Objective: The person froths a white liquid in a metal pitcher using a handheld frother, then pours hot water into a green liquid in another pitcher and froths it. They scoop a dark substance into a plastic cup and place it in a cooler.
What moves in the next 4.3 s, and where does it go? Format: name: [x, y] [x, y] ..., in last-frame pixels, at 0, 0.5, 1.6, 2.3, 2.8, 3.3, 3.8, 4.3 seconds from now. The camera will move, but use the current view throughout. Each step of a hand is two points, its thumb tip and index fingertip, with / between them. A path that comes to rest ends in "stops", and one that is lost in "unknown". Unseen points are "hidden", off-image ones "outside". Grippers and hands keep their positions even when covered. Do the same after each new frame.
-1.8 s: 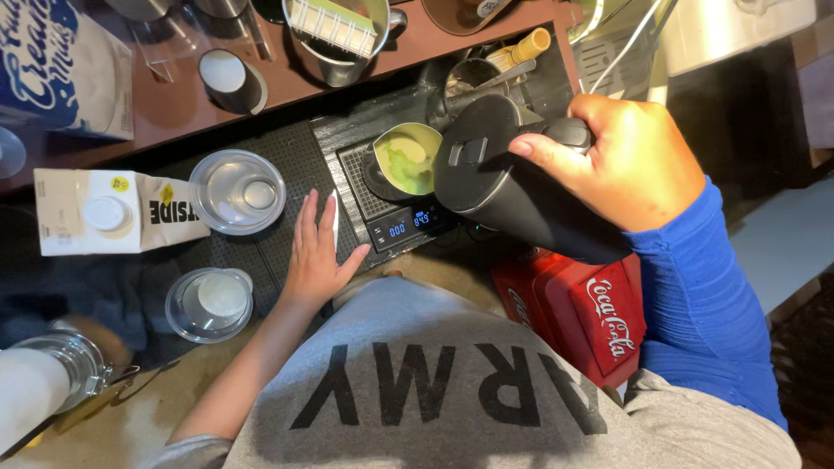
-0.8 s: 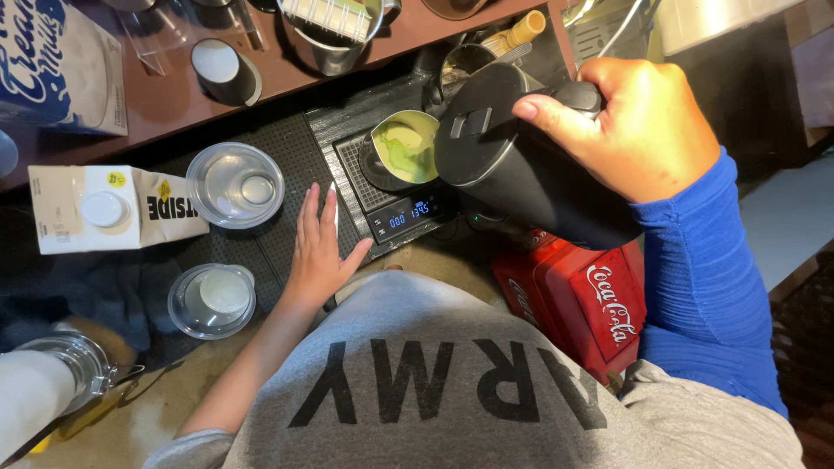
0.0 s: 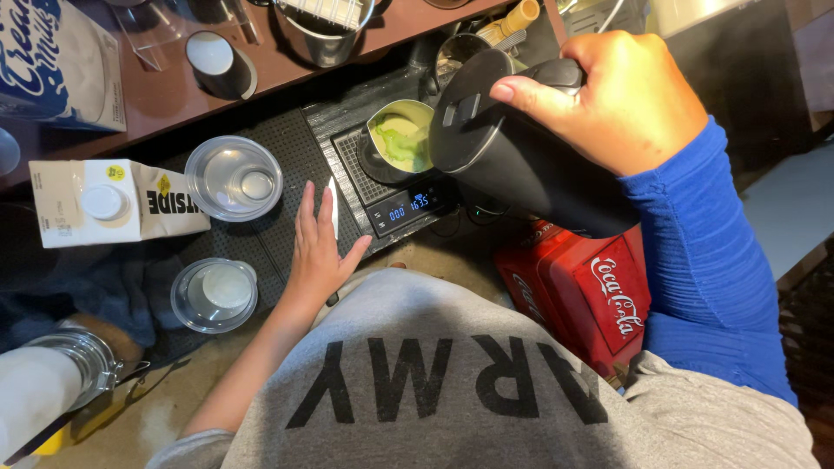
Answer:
black electric kettle: [526, 146] [528, 148] [525, 146] [518, 166] [515, 167] [512, 168] [498, 355] outside
left hand: [368, 240]/[326, 190] [373, 243]/[332, 192] [375, 243]/[331, 192] [372, 261]/[335, 207] [368, 264]/[328, 212] [366, 276]/[339, 228] [418, 341]/[436, 312] [511, 459]/[548, 454]
right hand: [505, 99]/[570, 82] [504, 105]/[571, 88] [534, 97]/[580, 99] [547, 100]/[578, 128] [505, 80]/[572, 106] [618, 146]/[616, 162] [503, 388]/[499, 381] outside

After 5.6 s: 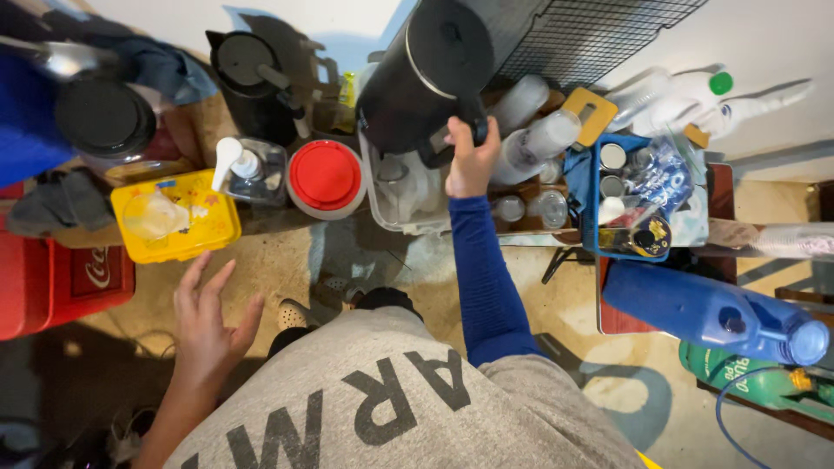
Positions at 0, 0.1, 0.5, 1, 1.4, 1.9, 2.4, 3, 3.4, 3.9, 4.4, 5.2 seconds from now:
black electric kettle: [424, 81] [424, 77] [463, 76] [604, 218] [818, 199] [775, 217] [719, 215] hidden hidden hidden hidden hidden
left hand: [261, 300]/[229, 266] [255, 305]/[222, 272] [256, 300]/[241, 278] [352, 284]/[353, 271] [452, 256]/[449, 246] [625, 223]/[621, 214] [607, 227]/[603, 218] [325, 375]/[318, 379] outside outside outside outside
right hand: [457, 123]/[464, 122] [456, 114]/[464, 115] [516, 133]/[526, 133] [675, 297]/[695, 281] outside [819, 261]/[789, 246] [761, 255]/[726, 245] [407, 182]/[410, 169] outside unknown

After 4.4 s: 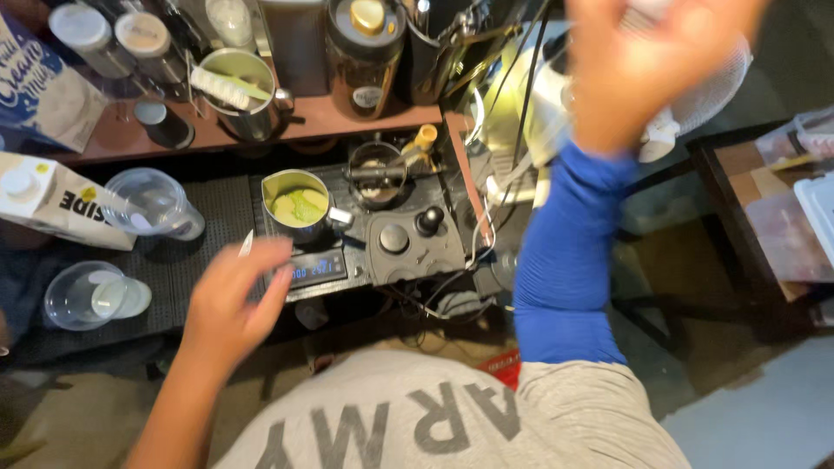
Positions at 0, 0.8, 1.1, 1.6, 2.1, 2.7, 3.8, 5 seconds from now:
white handheld frother: [639, 18] [390, 207] [386, 155] [327, 171] [330, 155] [332, 153] [334, 155] [328, 173]
clear plastic frother cover: hidden hidden [247, 275] [212, 243] [224, 222] stops
left hand: [291, 266]/[284, 249] [372, 275]/[374, 256] [270, 282]/[264, 273] [240, 234]/[231, 239] [248, 213]/[239, 223] [254, 211]/[249, 221] [255, 213]/[248, 225] [253, 215]/[243, 197]
right hand: outside [381, 207]/[376, 174] [384, 158]/[367, 129] [297, 176]/[305, 156] [306, 150]/[313, 140] [308, 149]/[315, 139] [306, 154]/[314, 142] [290, 186]/[296, 168]

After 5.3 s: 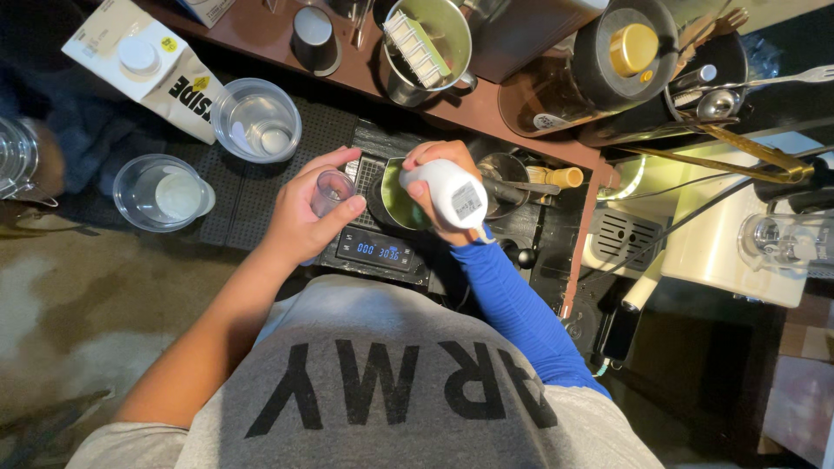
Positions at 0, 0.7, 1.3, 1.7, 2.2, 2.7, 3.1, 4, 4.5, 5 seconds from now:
white handheld frother: [448, 191] [473, 189] [474, 189] [454, 195] [458, 192] [459, 192] [462, 195] [468, 201] [472, 203] [462, 198]
clear plastic frother cover: [332, 195] [331, 199] [330, 199] [330, 198] [325, 199] [332, 197] [324, 191] [315, 226] [336, 217] [335, 209]
left hand: [360, 203]/[350, 189] [361, 209]/[355, 171] [358, 207]/[346, 202] [357, 208]/[352, 186] [352, 207]/[342, 201] [360, 207]/[346, 207] [355, 206]/[338, 201] [345, 247]/[334, 230] [367, 237]/[352, 223] [365, 232]/[350, 219]
right hand: [405, 184]/[422, 161] [440, 180]/[452, 162] [438, 181]/[452, 164] [412, 183]/[431, 164] [411, 183]/[425, 170] [424, 176]/[439, 162] [428, 181]/[442, 168] [427, 190]/[445, 174] [433, 187]/[449, 174] [421, 181]/[442, 165]

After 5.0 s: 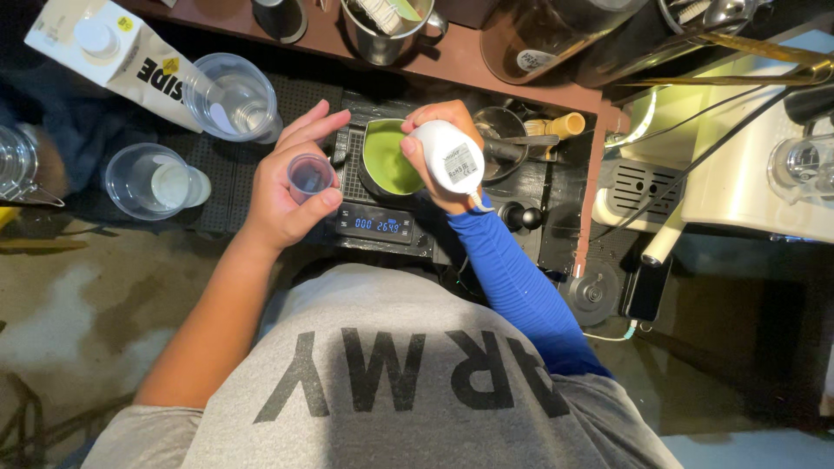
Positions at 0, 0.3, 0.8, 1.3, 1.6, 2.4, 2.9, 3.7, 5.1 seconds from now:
white handheld frother: [447, 155] [431, 146] [426, 156] [444, 156] [458, 163] [457, 154] [440, 157] [460, 158] [451, 152]
clear plastic frother cover: [310, 177] [293, 180] [284, 181] [296, 166] [309, 161] [271, 185] [261, 187] [272, 179] [274, 181]
left hand: [342, 197]/[330, 187] [328, 198]/[316, 193] [317, 195]/[305, 189] [329, 183]/[315, 177] [338, 181]/[326, 174] [303, 201]/[293, 194] [294, 200]/[285, 196] [303, 194]/[293, 189] [305, 194]/[295, 189]
right hand: [402, 141]/[421, 123] [384, 143]/[397, 126] [378, 146]/[391, 124] [404, 150]/[416, 130] [417, 156]/[431, 136] [417, 139]/[434, 122] [395, 157]/[406, 137] [420, 151]/[432, 133] [406, 144]/[420, 125]

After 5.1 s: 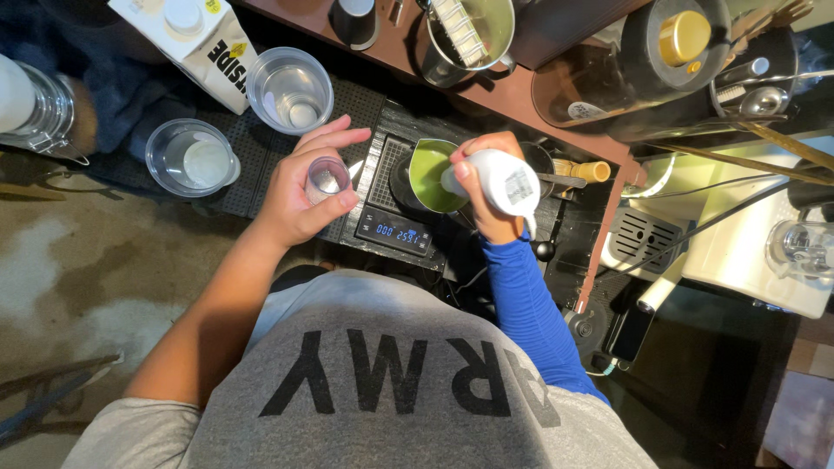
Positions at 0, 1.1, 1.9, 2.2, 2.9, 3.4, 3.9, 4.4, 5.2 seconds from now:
white handheld frother: [498, 181] [507, 197] [611, 269] [589, 367] [817, 433] outside outside outside outside
clear plastic frother cover: [327, 180] [331, 185] [369, 226] [431, 284] [668, 293] [800, 102] [806, 105] [812, 108] hidden
black-handled knife: [354, 171] [354, 171] [354, 171] [354, 171] [354, 171] [317, 203] [313, 208] [345, 219] outside
left hand: [356, 198]/[343, 190] [358, 205]/[345, 196] [388, 243]/[364, 222] [439, 309]/[428, 276] [492, 298]/[502, 251] [299, 230]/[278, 209] [299, 229]/[284, 220] [319, 251]/[331, 247] [431, 258]/[447, 264]
right hand: [456, 166]/[473, 151] [467, 176]/[483, 161] [626, 273]/[634, 194] [599, 368]/[589, 287] [705, 366]/[781, 357] outside [762, 32]/[828, 26] [521, 250]/[540, 228] [792, 182]/outside

